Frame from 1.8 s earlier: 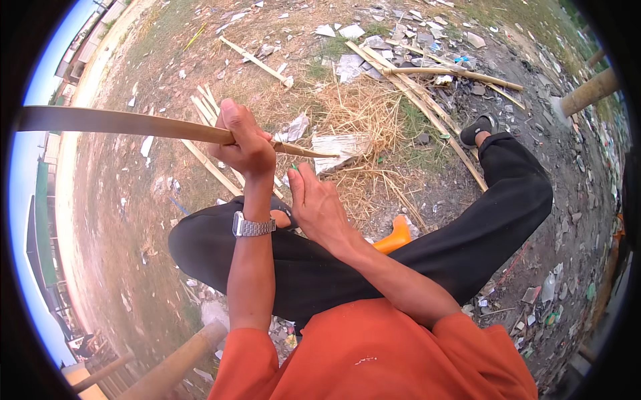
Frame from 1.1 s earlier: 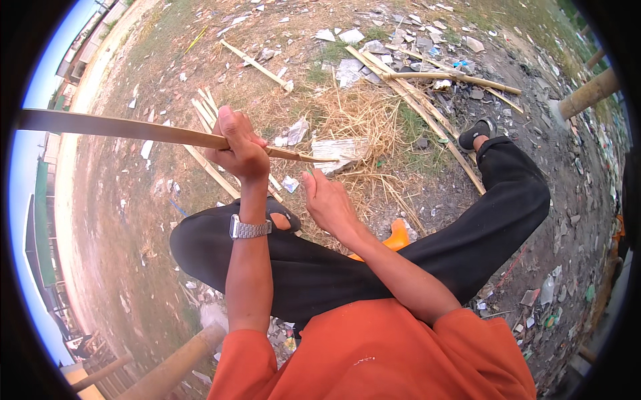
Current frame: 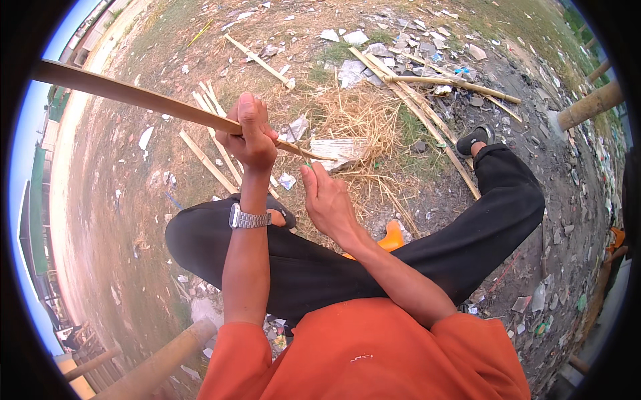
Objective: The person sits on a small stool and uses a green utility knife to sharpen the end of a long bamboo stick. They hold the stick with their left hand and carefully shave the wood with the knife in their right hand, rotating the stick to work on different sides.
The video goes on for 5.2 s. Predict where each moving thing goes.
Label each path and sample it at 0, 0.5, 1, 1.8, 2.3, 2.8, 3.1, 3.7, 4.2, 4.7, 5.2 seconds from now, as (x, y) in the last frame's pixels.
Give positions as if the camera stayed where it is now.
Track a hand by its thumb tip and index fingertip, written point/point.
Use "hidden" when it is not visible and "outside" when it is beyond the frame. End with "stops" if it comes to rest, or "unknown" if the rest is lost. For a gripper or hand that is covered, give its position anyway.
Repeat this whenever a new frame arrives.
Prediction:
long bamboo stick: (216, 122) (215, 128) (216, 119) (220, 124) (205, 129) (208, 121) (211, 126) (216, 115) (219, 110) (232, 114) (218, 109)
green utility knife: (309, 165) (319, 166) (317, 164) (314, 168) (329, 188) (353, 247) (363, 152) (352, 174) stops
left hand: (242, 96)/(260, 124) (241, 102)/(259, 129) (237, 101)/(258, 130) (240, 101)/(260, 132) (227, 102)/(248, 127) (234, 101)/(255, 129) (233, 103)/(256, 127) (240, 94)/(262, 125) (237, 100)/(250, 121) (237, 92)/(253, 110) (241, 90)/(259, 119)
right hand: (304, 174)/(310, 183) (316, 170)/(321, 184) (308, 164)/(316, 174) (310, 171)/(316, 183) (307, 197)/(318, 206) (344, 260)/(333, 251) (354, 167)/(363, 150) (389, 399)/(385, 388) outside outside (360, 385)/(328, 365)

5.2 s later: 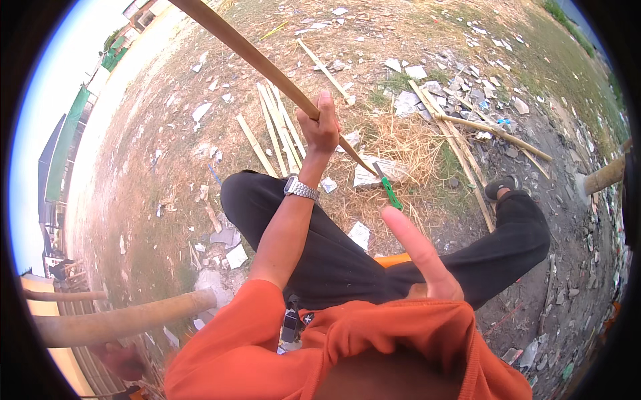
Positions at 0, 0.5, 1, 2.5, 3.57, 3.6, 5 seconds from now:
long bamboo stick: (301, 101) (294, 108) (289, 110) (295, 121) (297, 115) (296, 115) (289, 136)
green utility knife: (389, 188) (389, 188) (378, 185) (360, 171) (367, 169) (372, 171) (343, 152)
left hand: (324, 92)/(330, 119) (317, 97)/(328, 121) (311, 97)/(321, 122) (320, 107)/(326, 133) (319, 101)/(328, 127) (320, 103)/(328, 129) (316, 118)/(324, 143)
right hand: (367, 348)/(344, 324) (402, 202)/(409, 195) (380, 204)/(386, 197) (347, 190)/(354, 192) (359, 190)/(364, 192) (362, 192)/(367, 194) (365, 185)/(362, 191)

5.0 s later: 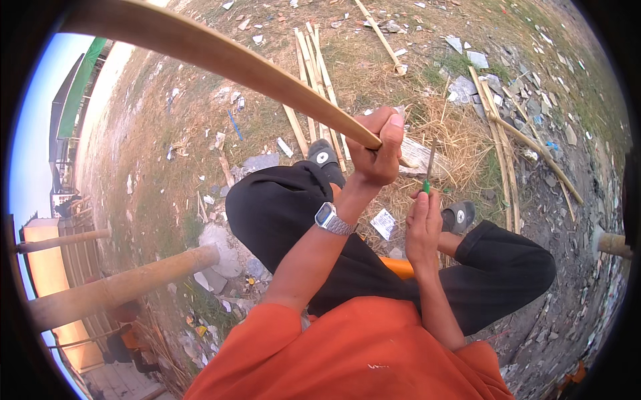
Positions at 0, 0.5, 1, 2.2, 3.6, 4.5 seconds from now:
long bamboo stick: (348, 126) (329, 138) (336, 130) (339, 119) (332, 109) (332, 102)
green utility knife: (426, 188) (409, 188) (405, 188) (412, 185) (411, 181) (411, 177)
left hand: (393, 113)/(393, 146) (375, 123)/(371, 151) (384, 122)/(376, 145) (375, 100)/(382, 130) (362, 86)/(375, 120) (361, 83)/(372, 116)
right hand: (419, 196)/(412, 198) (407, 190)/(407, 197) (401, 191)/(399, 199) (410, 188)/(407, 196) (407, 183)/(407, 189) (410, 182)/(410, 187)

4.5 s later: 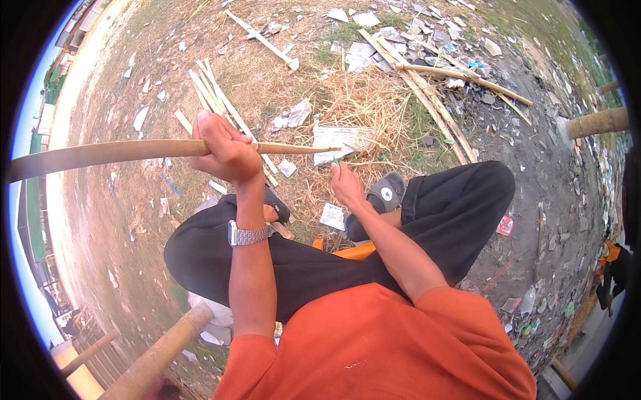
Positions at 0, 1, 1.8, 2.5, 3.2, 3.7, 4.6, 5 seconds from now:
long bamboo stick: (187, 148) (193, 160) (193, 159) (195, 156) (196, 156) (193, 149) (184, 153) (192, 159)
green utility knife: (337, 163) (307, 181) (314, 176) (323, 174) (325, 178) (339, 178) (294, 170) (303, 172)
left hand: (203, 117)/(229, 139) (223, 126)/(237, 155) (223, 126)/(238, 155) (220, 124)/(239, 152) (224, 123)/(239, 151) (219, 116)/(238, 143) (192, 118)/(228, 138) (202, 121)/(235, 143)
right hand: (337, 169)/(341, 172) (305, 187)/(314, 194) (310, 178)/(318, 182) (316, 181)/(324, 184) (321, 181)/(329, 185) (336, 177)/(343, 183) (291, 180)/(298, 178) (302, 181)/(308, 180)

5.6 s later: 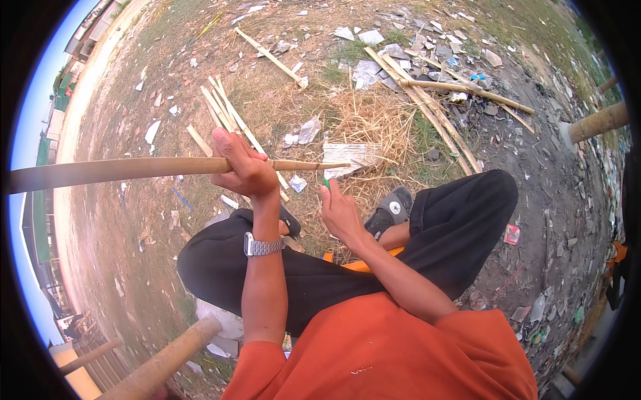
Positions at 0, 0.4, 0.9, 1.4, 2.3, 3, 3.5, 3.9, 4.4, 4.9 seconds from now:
long bamboo stick: (207, 165) (208, 164) (209, 159) (207, 162) (214, 168) (211, 147) (212, 147) (207, 152) (212, 155) (211, 154)
green utility knife: (327, 184) (339, 183) (347, 181) (352, 177) (345, 175) (347, 173) (361, 167) (340, 172) (346, 174) (363, 171)
left hand: (216, 132)/(247, 152) (217, 130)/(250, 151) (218, 125)/(251, 145) (216, 129)/(246, 152) (224, 124)/(252, 151) (228, 115)/(254, 141) (225, 114)/(252, 142) (220, 118)/(245, 147) (228, 118)/(252, 147) (226, 123)/(251, 151)
right hand: (323, 189)/(328, 190) (337, 186)/(341, 188) (345, 184)/(350, 186) (349, 179)/(354, 181) (345, 176)/(352, 178) (346, 178)/(352, 180) (358, 171)/(362, 174) (340, 175)/(347, 177) (345, 178)/(352, 178) (360, 176)/(369, 178)

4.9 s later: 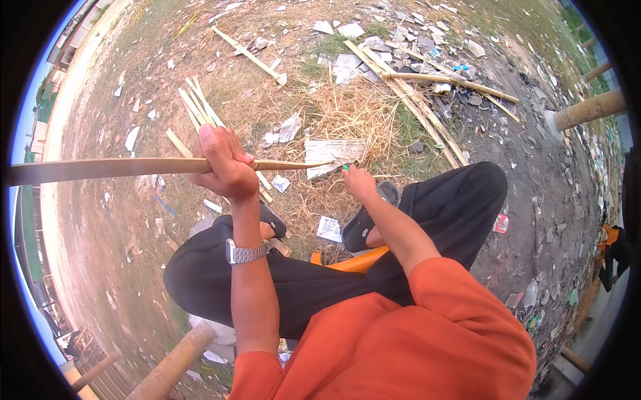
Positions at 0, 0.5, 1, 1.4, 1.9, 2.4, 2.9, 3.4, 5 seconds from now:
long bamboo stick: (187, 165) (192, 174) (200, 177) (191, 174) (198, 173) (193, 170) (195, 167) stops
green utility knife: (347, 168) (299, 189) (303, 191) (313, 191) (311, 192) (312, 182) (328, 182) (329, 177) (309, 188)
left hand: (201, 131)/(229, 159) (198, 136)/(234, 159) (223, 141)/(246, 173) (213, 138)/(233, 170) (215, 134)/(244, 162) (206, 131)/(237, 158) (210, 129)/(239, 160) (200, 131)/(236, 149) (220, 131)/(238, 165)
right hand: (343, 173)/(353, 175) (296, 197)/(306, 199) (304, 201)/(311, 203) (311, 199)/(319, 201) (308, 201)/(317, 202) (310, 190)/(318, 193) (325, 184)/(333, 185) (326, 182)/(332, 184) (310, 192)/(317, 203)

